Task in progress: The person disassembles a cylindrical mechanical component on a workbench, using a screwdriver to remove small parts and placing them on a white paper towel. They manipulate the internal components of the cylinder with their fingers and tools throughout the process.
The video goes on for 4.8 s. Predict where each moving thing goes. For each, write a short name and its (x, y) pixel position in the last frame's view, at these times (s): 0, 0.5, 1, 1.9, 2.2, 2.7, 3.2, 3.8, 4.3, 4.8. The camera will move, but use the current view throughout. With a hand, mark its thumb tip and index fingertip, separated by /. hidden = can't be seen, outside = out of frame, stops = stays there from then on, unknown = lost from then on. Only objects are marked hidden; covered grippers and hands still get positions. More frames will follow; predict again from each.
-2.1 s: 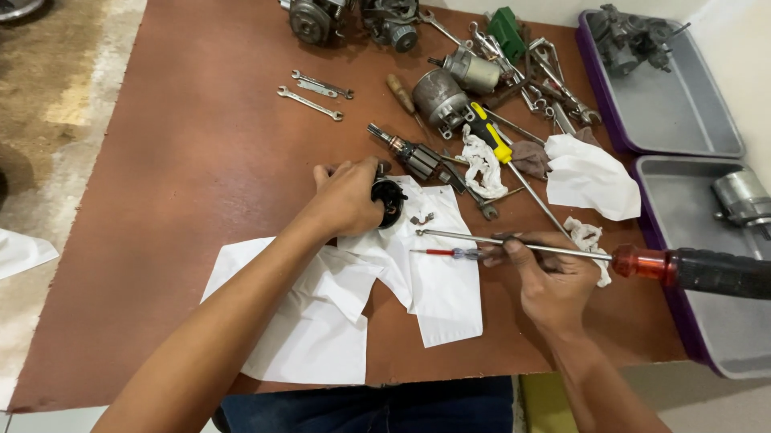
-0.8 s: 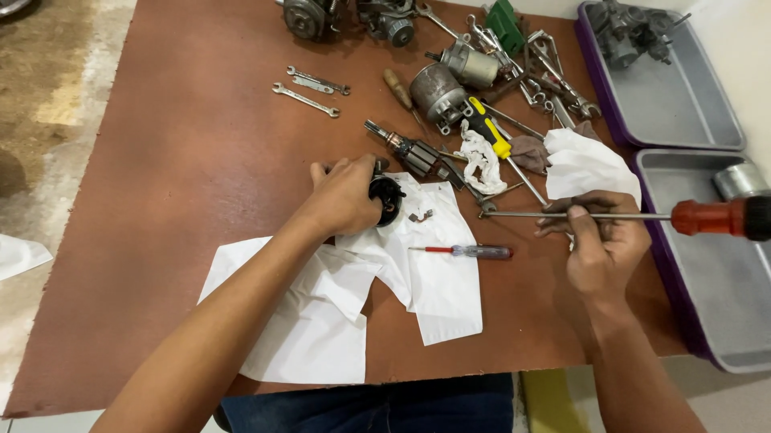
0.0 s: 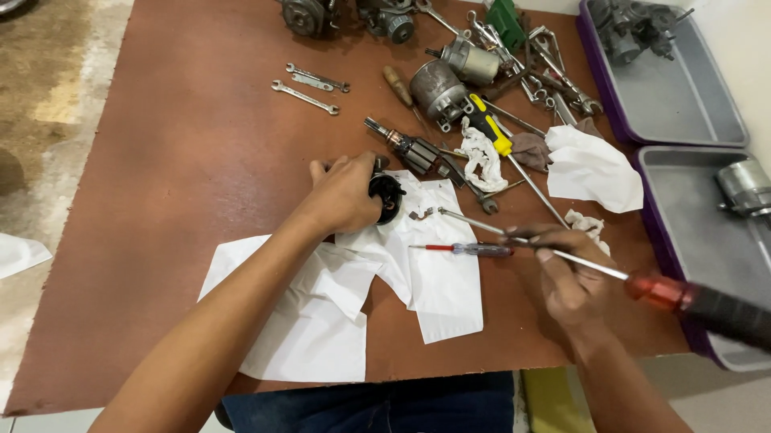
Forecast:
large screwdriver with red and black handle: (657, 291) (595, 349) (537, 312) (519, 301) stops
right hand: (535, 248)/(532, 245) (519, 276)/(505, 269) (481, 250)/(473, 247) (424, 189)/(409, 184) (419, 188)/(414, 178) (422, 207)/(411, 205) (405, 195)/(400, 203) (397, 196)/(397, 197) (394, 196)/(400, 198) (393, 191)/(398, 201)

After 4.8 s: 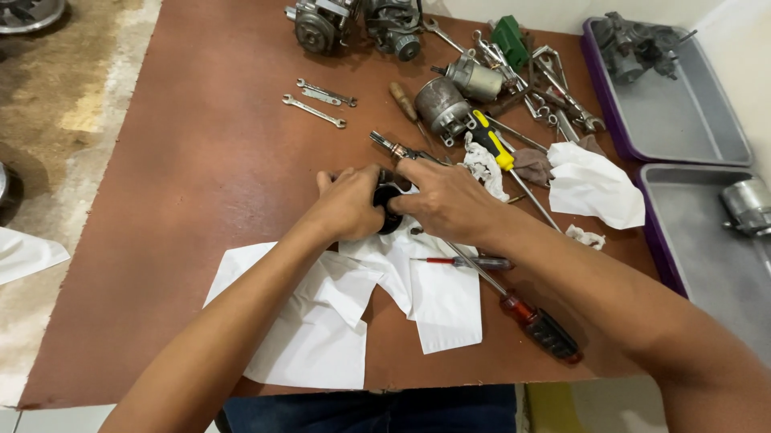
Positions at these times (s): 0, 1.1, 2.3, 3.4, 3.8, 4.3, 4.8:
right hand: (396, 199)/(402, 209) (396, 203)/(394, 206) (405, 199)/(401, 201) (409, 211)/(421, 208) (406, 202)/(406, 203) (400, 194)/(404, 198) (402, 192)/(397, 201)

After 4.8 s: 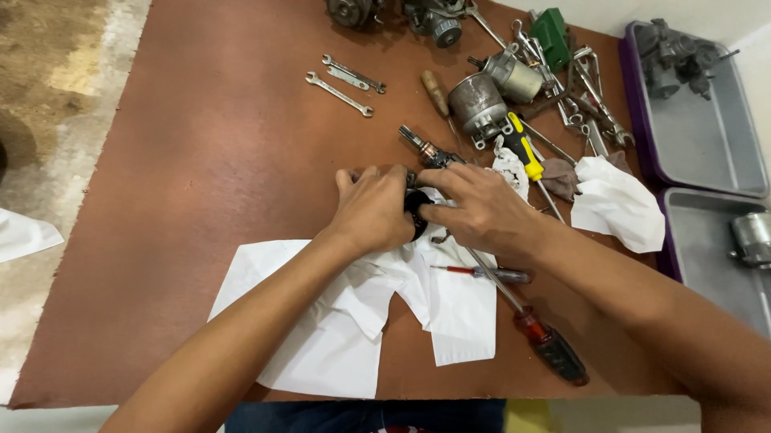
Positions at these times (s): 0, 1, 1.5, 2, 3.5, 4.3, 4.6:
right hand: (431, 200)/(423, 209) (424, 207)/(417, 213) (421, 207)/(427, 211) (416, 208)/(420, 211) (427, 219)/(426, 196) stops

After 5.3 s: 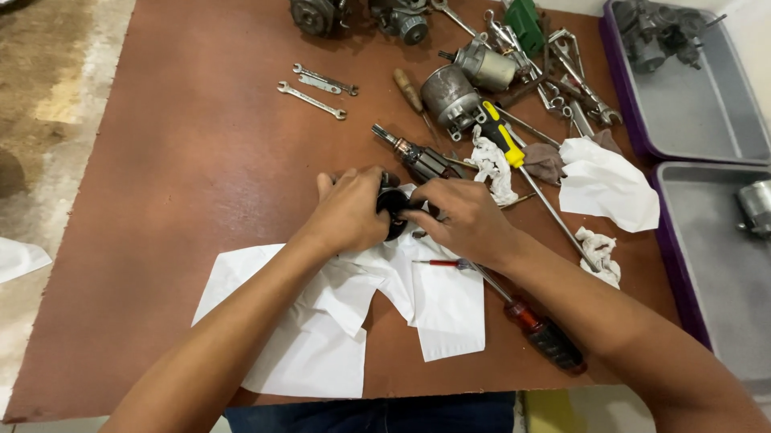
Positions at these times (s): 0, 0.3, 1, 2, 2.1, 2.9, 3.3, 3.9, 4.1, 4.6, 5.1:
large screwdriver with red and black handle: (523, 316) (523, 316) (523, 316) (523, 316) (523, 316) (523, 316) (523, 316) (523, 316) (523, 316) (569, 310) (629, 302)
left hand: (384, 215)/(385, 202) (386, 217)/(385, 201) (384, 220)/(386, 200) (381, 220)/(380, 201) (384, 221)/(382, 202) (389, 221)/(385, 176) (385, 221)/(385, 177) stops
right hand: (405, 214)/(413, 200) (406, 215)/(413, 202) (400, 209)/(403, 208) (404, 214)/(400, 187) (405, 214)/(401, 187) (412, 216)/(421, 212) (406, 215)/(414, 211) (412, 215)/(415, 209) (447, 222)/(451, 204) (473, 265)/(477, 254) (541, 259)/(535, 241)

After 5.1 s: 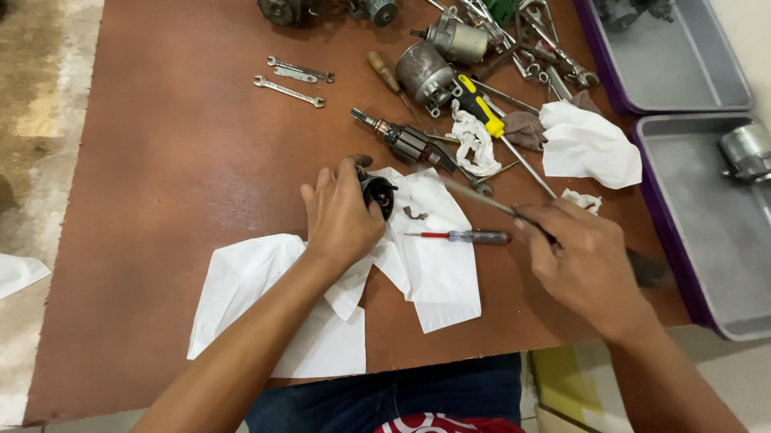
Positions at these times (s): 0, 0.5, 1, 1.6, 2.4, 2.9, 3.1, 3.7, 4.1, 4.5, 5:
large screwdriver with red and black handle: (614, 257) (620, 251) (662, 268) (627, 276) (611, 275) (623, 275) (610, 268) (585, 271) (609, 280) (635, 290) (619, 283)
left hand: (369, 204)/(361, 163) (372, 202)/(363, 164) (368, 200)/(360, 165) (373, 206)/(360, 145) (374, 206)/(373, 168) (375, 205)/(375, 131) (375, 205)/(384, 126) (376, 208)/(386, 138) (373, 205)/(364, 144) stops
right hand: (525, 225)/(517, 208) (515, 228)/(500, 209) (556, 219)/(532, 186) (518, 236)/(498, 223) (500, 218)/(478, 212) (512, 222)/(494, 218) (502, 213)/(485, 213) (469, 210)/(450, 195) (492, 227)/(470, 204) (513, 258)/(501, 247) (502, 256)/(489, 244)

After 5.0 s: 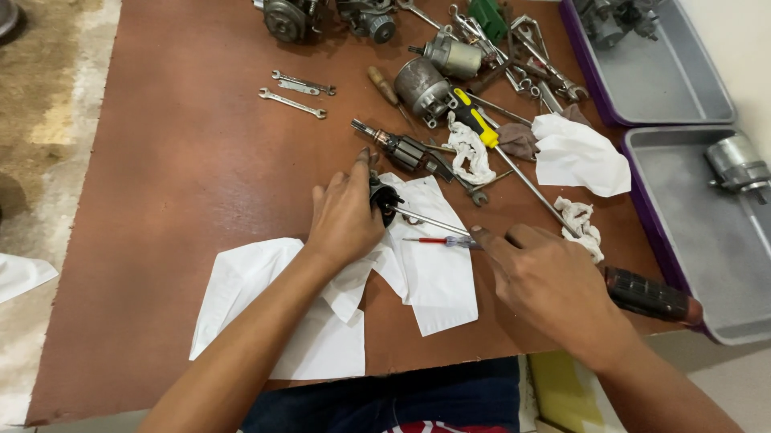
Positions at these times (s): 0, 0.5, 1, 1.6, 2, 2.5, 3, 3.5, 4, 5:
large screwdriver with red and black handle: (611, 281) (604, 262) (595, 264) (592, 271) (590, 275) (587, 274) (590, 268) (580, 272) (572, 272) (506, 152)
right hand: (497, 256)/(486, 245) (495, 239)/(494, 232) (475, 235)/(477, 229) (467, 230)/(462, 221) (463, 226)/(449, 214) (450, 226)/(443, 220) (441, 223)/(437, 220) (430, 220)/(428, 224) (432, 224)/(427, 225) (514, 126)/(498, 141)

